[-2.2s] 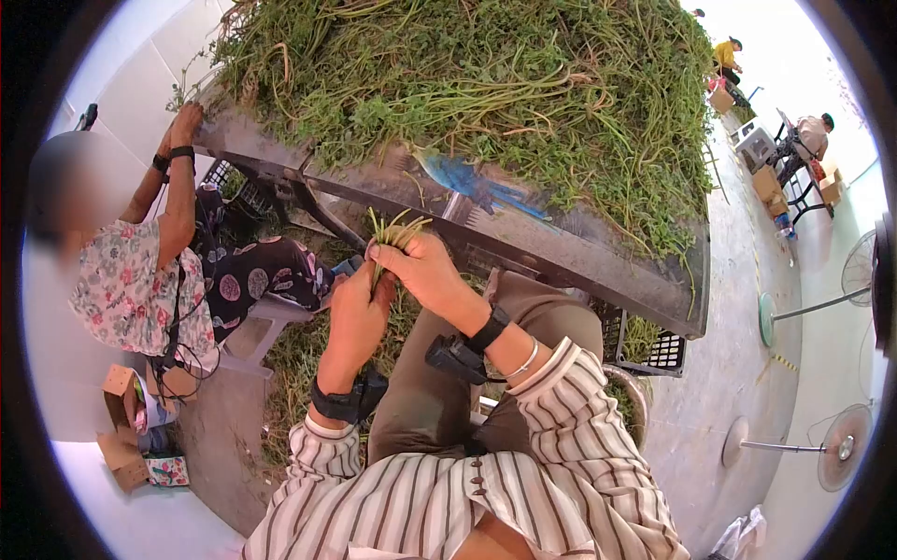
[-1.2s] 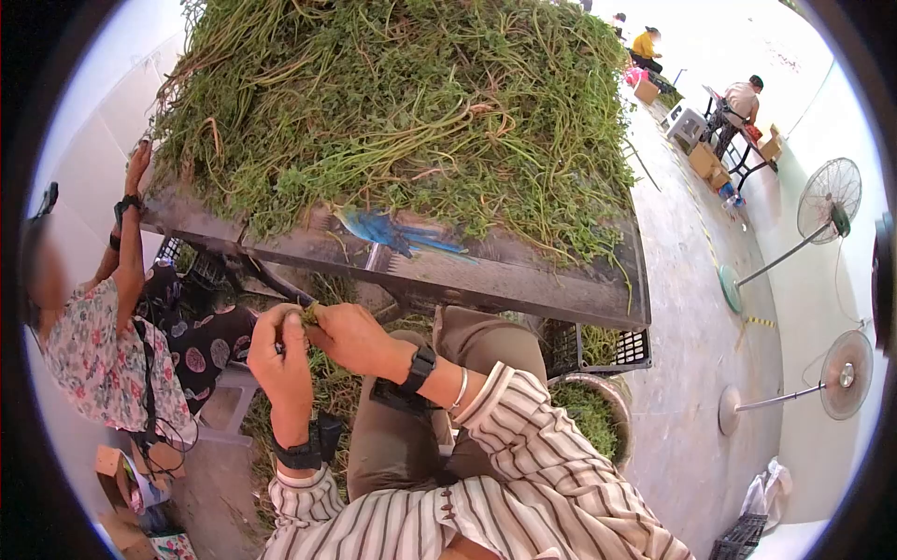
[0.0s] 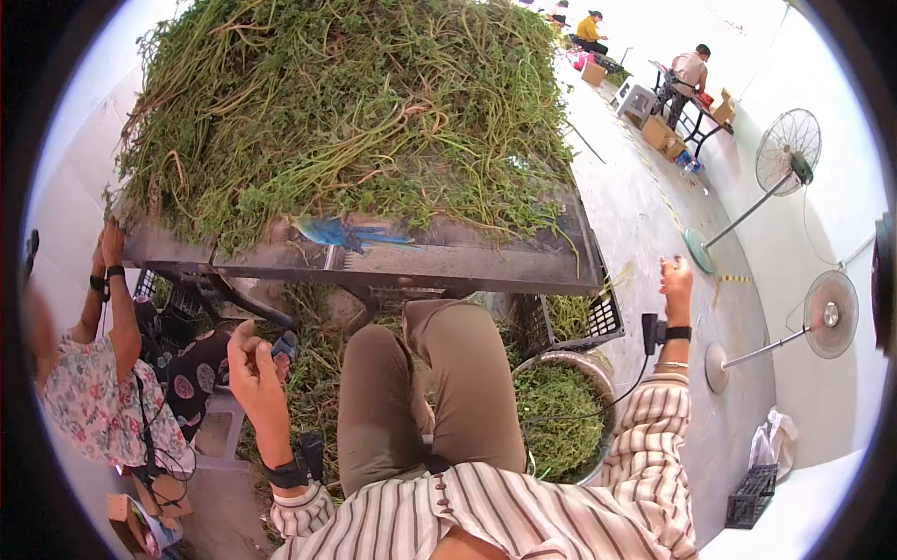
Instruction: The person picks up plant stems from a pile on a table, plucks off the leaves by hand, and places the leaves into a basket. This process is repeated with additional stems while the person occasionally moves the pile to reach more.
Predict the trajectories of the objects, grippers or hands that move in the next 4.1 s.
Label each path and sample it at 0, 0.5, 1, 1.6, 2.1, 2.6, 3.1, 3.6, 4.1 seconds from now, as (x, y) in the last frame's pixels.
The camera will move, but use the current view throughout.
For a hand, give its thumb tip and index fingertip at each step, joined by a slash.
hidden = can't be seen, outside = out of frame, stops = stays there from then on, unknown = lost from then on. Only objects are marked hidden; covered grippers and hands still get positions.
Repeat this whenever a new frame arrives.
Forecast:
bunch of leafy green stems: hidden hidden (474, 149) (455, 108) (451, 107) (309, 240) (266, 295) (266, 310) (291, 312)
left hand: (259, 345)/(251, 324) (259, 348)/(251, 326) (257, 349)/(251, 334) (270, 350)/(271, 340) (271, 353)/(274, 346) (305, 303)/(317, 288) (270, 317)/(277, 302) (271, 337)/(255, 311) (284, 335)/(276, 307)
right hand: (669, 254)/(666, 253) (502, 168)/(495, 164) (494, 158)/(486, 155) (500, 140)/(494, 133) (502, 107)/(495, 97) (355, 314)/(346, 300) (318, 370)/(309, 353) (292, 312)/(295, 322) (303, 339)/(301, 338)

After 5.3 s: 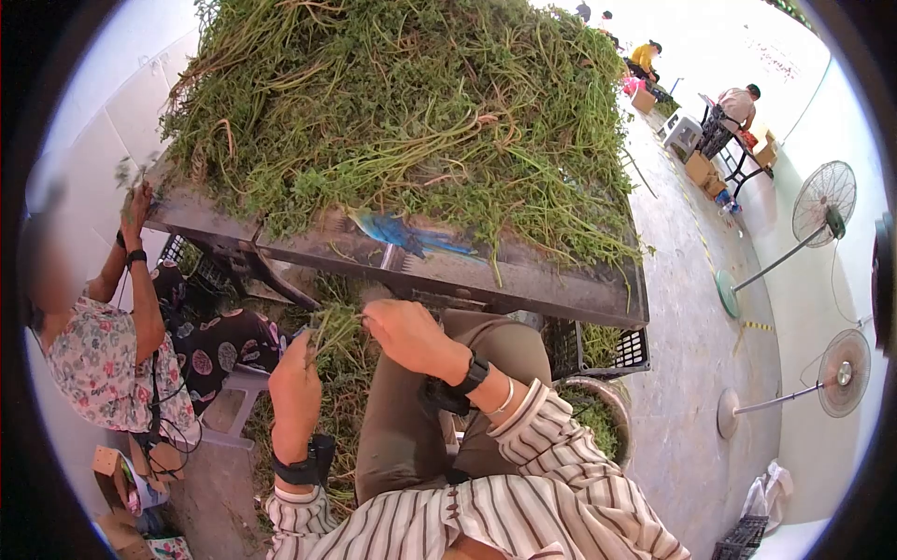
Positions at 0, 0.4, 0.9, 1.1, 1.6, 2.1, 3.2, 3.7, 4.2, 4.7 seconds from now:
bunch of leafy green stems: (334, 330) (328, 335) (263, 340) (290, 324) (310, 308) (334, 308) (309, 319) (307, 323) (327, 337) (332, 344)
handful of green leaves: hidden hidden (373, 333) (366, 343) (392, 332) hidden (400, 286) (385, 318) hidden hidden
left hand: (300, 357)/(302, 332) (295, 366)/(297, 341) (248, 371)/(256, 361) (271, 349)/(289, 346) (289, 338)/(307, 335) (311, 340)/(326, 341) (289, 358)/(302, 350) (285, 356)/(302, 353) (318, 362)/(333, 366) (325, 373)/(342, 374)
right hand: (369, 327)/(375, 324) (370, 322)/(375, 320) (366, 309)/(363, 326) (358, 320)/(351, 331) (373, 299)/(366, 306) (348, 356)/(348, 340) (398, 286)/(399, 297) (376, 289)/(365, 294) (334, 338)/(331, 312) (352, 326)/(354, 318)

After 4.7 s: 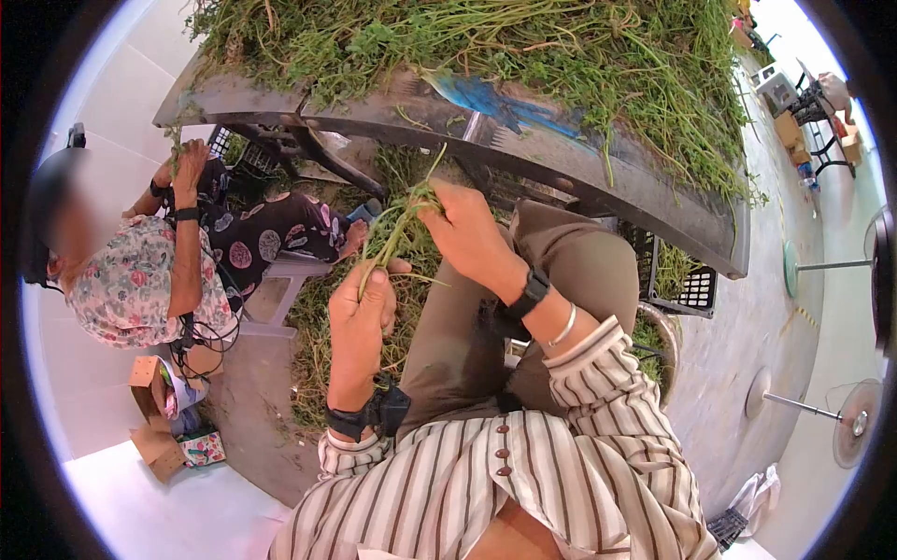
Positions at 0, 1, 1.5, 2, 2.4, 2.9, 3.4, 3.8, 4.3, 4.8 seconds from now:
bunch of leafy green stems: (392, 231) (346, 254) (361, 249) (371, 241) (393, 266) (397, 275) (393, 266) (381, 259) (370, 252) (359, 268)
left hand: (380, 270)/(402, 270) (318, 299)/(343, 306) (332, 290)/(358, 299) (341, 285)/(365, 292) (371, 302)/(391, 310) (377, 299)/(401, 312) (363, 301)/(380, 313) (338, 292)/(354, 303) (318, 287)/(337, 309) (301, 297)/(313, 298)
right hand: (420, 208)/(423, 198) (405, 208)/(398, 220) (401, 258)/(385, 244) (399, 258)/(390, 245) (438, 231)/(434, 216) (449, 215)/(447, 201) (441, 219)/(439, 209) (436, 223)/(430, 209) (429, 228)/(423, 219) (425, 239)/(415, 232)

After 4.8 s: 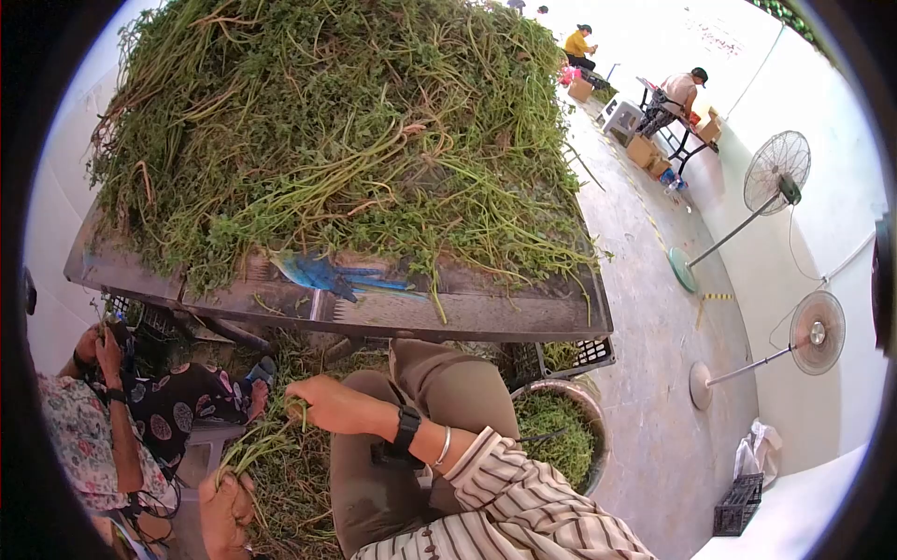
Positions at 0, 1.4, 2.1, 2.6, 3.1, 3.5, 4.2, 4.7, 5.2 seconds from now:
bunch of leafy green stems: (259, 442) (257, 378) (260, 382) (260, 386) (265, 380) (263, 390) stops
left hand: (222, 473)/(232, 471) (237, 430)/(254, 439) (241, 431)/(259, 439) (244, 435)/(261, 440) (250, 434)/(266, 435) (246, 436)/(263, 441) unknown
right hand: (304, 409)/(295, 404) (303, 357)/(307, 375) (297, 369)/(302, 384) (299, 369)/(302, 386) (299, 374)/(298, 387) (295, 376)/(296, 389) (291, 377)/(303, 394) stops

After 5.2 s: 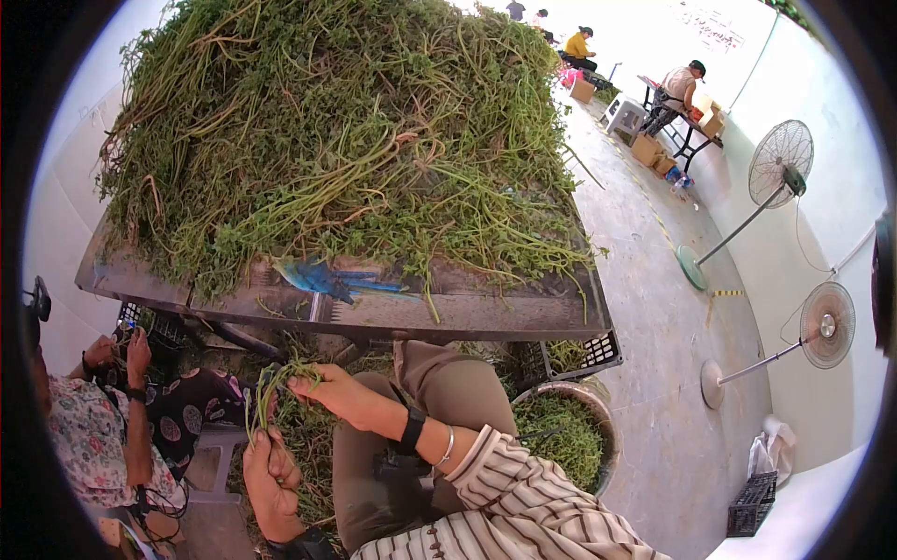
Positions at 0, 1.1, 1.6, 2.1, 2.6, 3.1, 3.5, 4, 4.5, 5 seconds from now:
bunch of leafy green stems: (269, 389) (258, 410) (260, 409) (253, 417) (253, 416) (259, 406) (268, 402) (266, 400) (266, 403) (259, 405)
right hand: (288, 379)/(295, 395) (294, 384)/(302, 394) (290, 389)/(301, 399) stops

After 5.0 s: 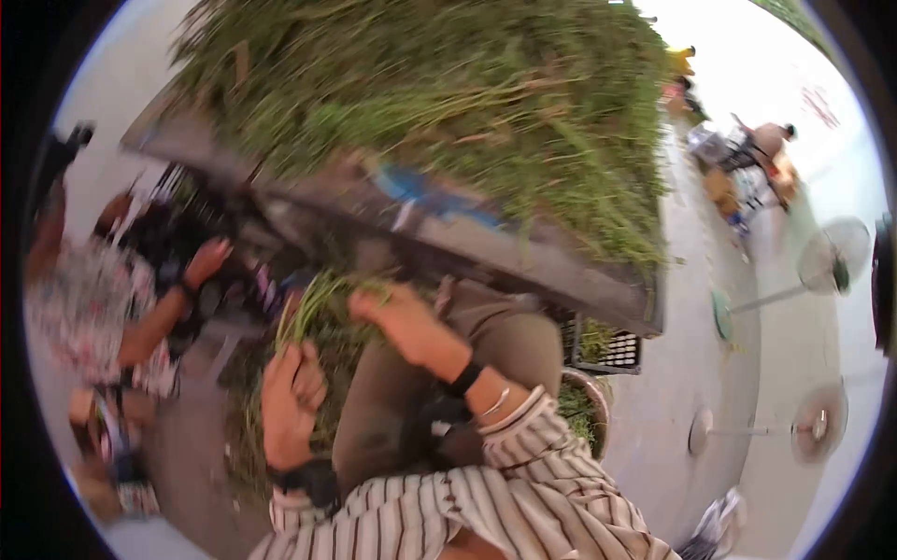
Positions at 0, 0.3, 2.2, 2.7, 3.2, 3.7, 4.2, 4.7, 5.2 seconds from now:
bunch of leafy green stems: (311, 301) (292, 308) (260, 315) (290, 305) (309, 307) (324, 308) (308, 311) (331, 293) (360, 272)
handful of green leaves: hidden (377, 310) (589, 178) (583, 360) (686, 389) hidden hidden hidden hidden
left hand: (289, 343)/(307, 352) (276, 342)/(296, 352) (247, 349)/(262, 360) (275, 338)/(291, 347) (294, 339)/(308, 343) (307, 339)/(327, 349) (282, 331)/(322, 331) (293, 324)/(323, 318) (254, 329)/(281, 317)
right hand: (354, 295)/(353, 306) (363, 281)/(362, 304) (575, 176)/(579, 140) (591, 338)/(576, 342) (700, 377)/(693, 372) (616, 390)/(616, 377) (332, 347)/(313, 318) (331, 313)/(320, 318) (358, 276)/(346, 284)

